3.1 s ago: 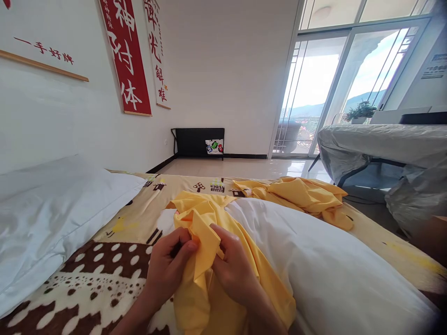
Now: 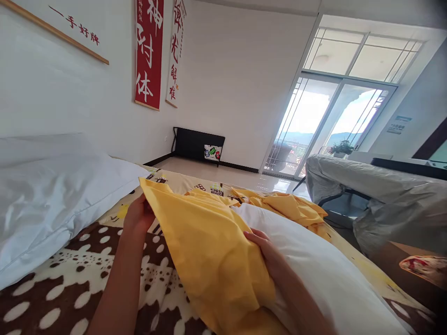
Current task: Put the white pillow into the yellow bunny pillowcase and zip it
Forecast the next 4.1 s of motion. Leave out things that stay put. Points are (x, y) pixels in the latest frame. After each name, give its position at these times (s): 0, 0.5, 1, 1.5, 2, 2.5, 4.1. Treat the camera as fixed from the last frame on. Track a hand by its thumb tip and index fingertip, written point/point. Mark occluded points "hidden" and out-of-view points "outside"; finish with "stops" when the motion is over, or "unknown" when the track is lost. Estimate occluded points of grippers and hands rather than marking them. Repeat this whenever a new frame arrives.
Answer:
yellow bunny pillowcase: (213, 253) (214, 259) (210, 262) (220, 255) (224, 255) (222, 249) (212, 248)
right hand: (243, 233)/(243, 232) (269, 255)/(272, 259) (181, 241)/(193, 230) (198, 205)/(202, 212) (211, 209)/(207, 212) (225, 210)/(223, 213) (228, 238)/(227, 238)

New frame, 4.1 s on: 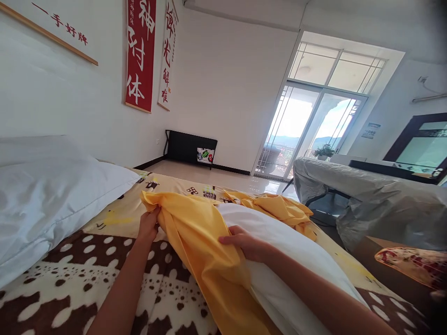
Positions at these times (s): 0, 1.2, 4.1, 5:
left hand: (163, 206)/(160, 208) (187, 234)/(185, 239) (180, 215)/(179, 210) (178, 214)/(170, 223)
right hand: (218, 241)/(218, 241) (209, 220)/(211, 222) (221, 312)/(213, 296) (216, 217)/(211, 216)

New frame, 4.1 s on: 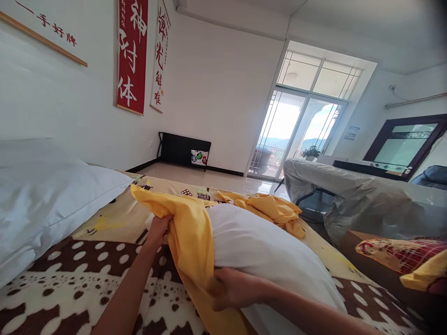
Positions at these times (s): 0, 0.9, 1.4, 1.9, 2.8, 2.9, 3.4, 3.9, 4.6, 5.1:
yellow bunny pillowcase: (192, 247) (198, 247) (191, 248) (191, 253) (209, 237) (209, 240) (205, 242) (201, 251) (195, 255) (194, 254)
white pillow: (272, 262) (272, 262) (272, 262) (272, 262) (284, 270) (286, 271) (279, 267) stops
left hand: (174, 216)/(173, 212) (172, 215)/(165, 225) (168, 213)/(159, 222) (174, 244)/(170, 254) (186, 213)/(183, 210) (186, 214)/(183, 214) (172, 229)/(168, 242) (172, 211)/(168, 221) (159, 216)/(160, 211) (148, 208)/(152, 209)
right hand: (215, 308)/(208, 294) (209, 217)/(205, 216) (197, 229)/(193, 234) (198, 231)/(193, 234) unknown

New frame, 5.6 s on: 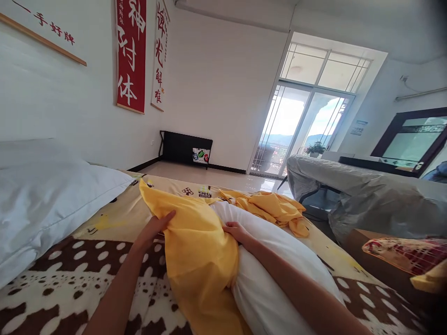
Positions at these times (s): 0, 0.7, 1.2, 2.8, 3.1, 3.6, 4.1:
yellow bunny pillowcase: (199, 251) (186, 252) (180, 253) (194, 241) (193, 253) (200, 237) (204, 243)
white pillow: (279, 265) (273, 266) (270, 266) (319, 255) (348, 270) stops
left hand: (175, 212)/(173, 215) (153, 241)/(152, 230) (152, 245)/(152, 236) (171, 219)/(178, 216) (175, 234)/(187, 234) (155, 239)/(158, 209) (85, 276)/(136, 280)

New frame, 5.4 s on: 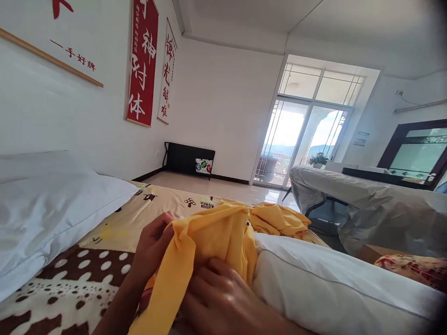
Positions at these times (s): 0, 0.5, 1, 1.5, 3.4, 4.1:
yellow bunny pillowcase: (206, 247) (211, 246) (224, 236) (220, 239) (222, 261) (211, 253)
left hand: (176, 222)/(173, 235) (205, 240)/(200, 248) (225, 252)/(223, 262) (217, 266)/(214, 286) (225, 277)/(216, 280) (203, 243)/(201, 244)
right hand: (182, 305)/(191, 314) (213, 235)/(210, 227) (227, 255)/(224, 250) (225, 259)/(222, 268) unknown

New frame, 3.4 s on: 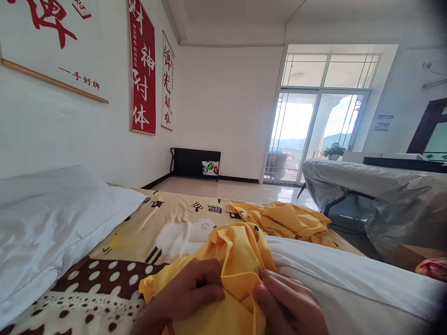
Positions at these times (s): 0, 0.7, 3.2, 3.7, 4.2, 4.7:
yellow bunny pillowcase: (223, 274) (210, 266) (196, 252) (198, 264) (204, 241) (205, 255)
left hand: (226, 293)/(218, 296) (201, 255)/(200, 255) (167, 240)/(166, 233) (167, 225)/(174, 226) (174, 245)/(167, 211) (179, 231)/(176, 236)

